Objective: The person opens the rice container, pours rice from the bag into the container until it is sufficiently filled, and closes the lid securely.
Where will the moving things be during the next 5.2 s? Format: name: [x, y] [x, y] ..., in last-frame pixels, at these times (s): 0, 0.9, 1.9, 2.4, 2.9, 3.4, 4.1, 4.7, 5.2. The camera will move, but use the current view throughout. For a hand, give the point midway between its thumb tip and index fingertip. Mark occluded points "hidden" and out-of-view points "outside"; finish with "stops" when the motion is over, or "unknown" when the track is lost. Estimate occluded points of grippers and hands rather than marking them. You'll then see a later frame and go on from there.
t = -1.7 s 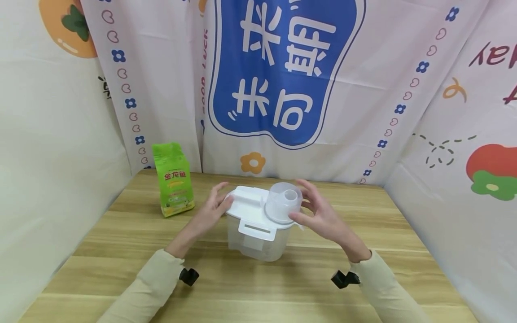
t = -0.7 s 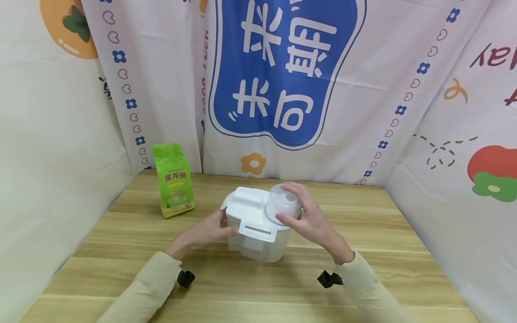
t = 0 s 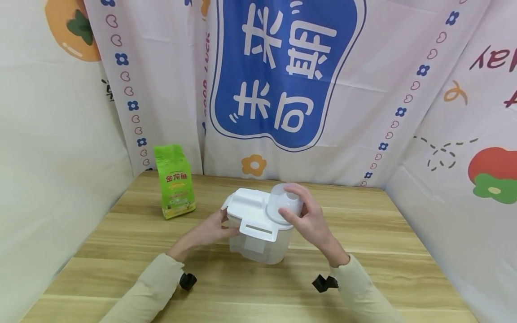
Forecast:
white container lid with measuring cup: [263, 210] [282, 199] [319, 200] [332, 206] [337, 207] [342, 212] stops
left hand: [236, 214] [235, 211] [234, 212] [234, 212] [235, 213] [235, 213] [234, 214] [231, 216] [217, 209]
right hand: [275, 200] [299, 188] [330, 190] [338, 193] [344, 193] [346, 202] [347, 208] [347, 200] [320, 205]

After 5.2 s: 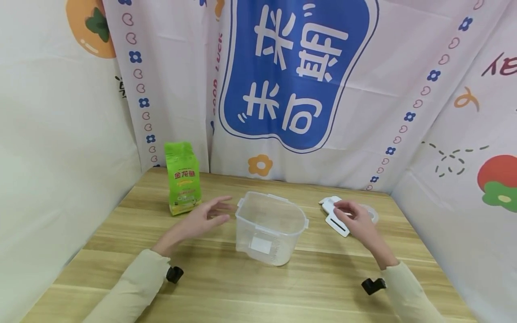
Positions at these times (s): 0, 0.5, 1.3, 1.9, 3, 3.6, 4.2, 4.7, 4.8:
left hand: [224, 207] [206, 196] [159, 173] [157, 173] [180, 188] [180, 190] [179, 189] [182, 185] [184, 184]
right hand: [326, 207] [306, 218] [288, 230] [286, 226] [280, 225] stops

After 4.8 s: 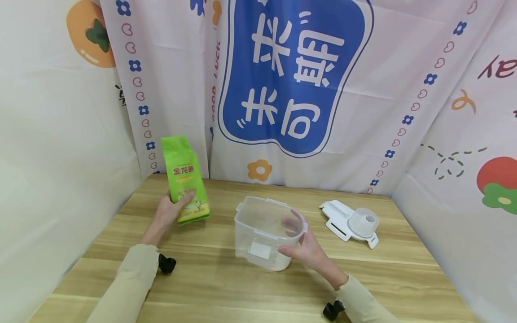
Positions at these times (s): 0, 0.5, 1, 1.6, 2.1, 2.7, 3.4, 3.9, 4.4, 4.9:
green rice bag: [186, 180] [191, 178] [196, 176] [208, 175] [221, 177] [251, 181] [258, 193] [258, 199] stops
left hand: [183, 190] [190, 187] [189, 181] [201, 182] [213, 183] [233, 185] [237, 192] [240, 194] stops

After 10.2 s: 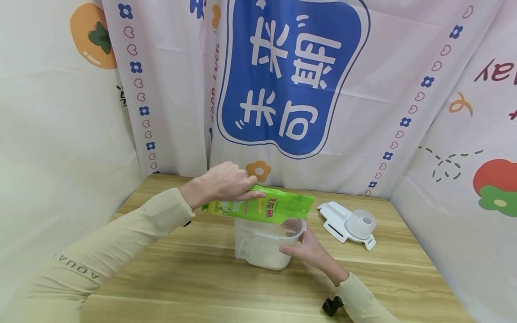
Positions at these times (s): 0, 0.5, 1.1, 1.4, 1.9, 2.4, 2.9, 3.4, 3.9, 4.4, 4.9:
green rice bag: [257, 204] [258, 203] [258, 202] [258, 202] [258, 201] [257, 202] [257, 201] [257, 201] [259, 200] stops
left hand: [246, 195] [248, 194] [249, 192] [249, 192] [249, 191] [248, 191] [248, 190] [248, 191] [250, 190] stops

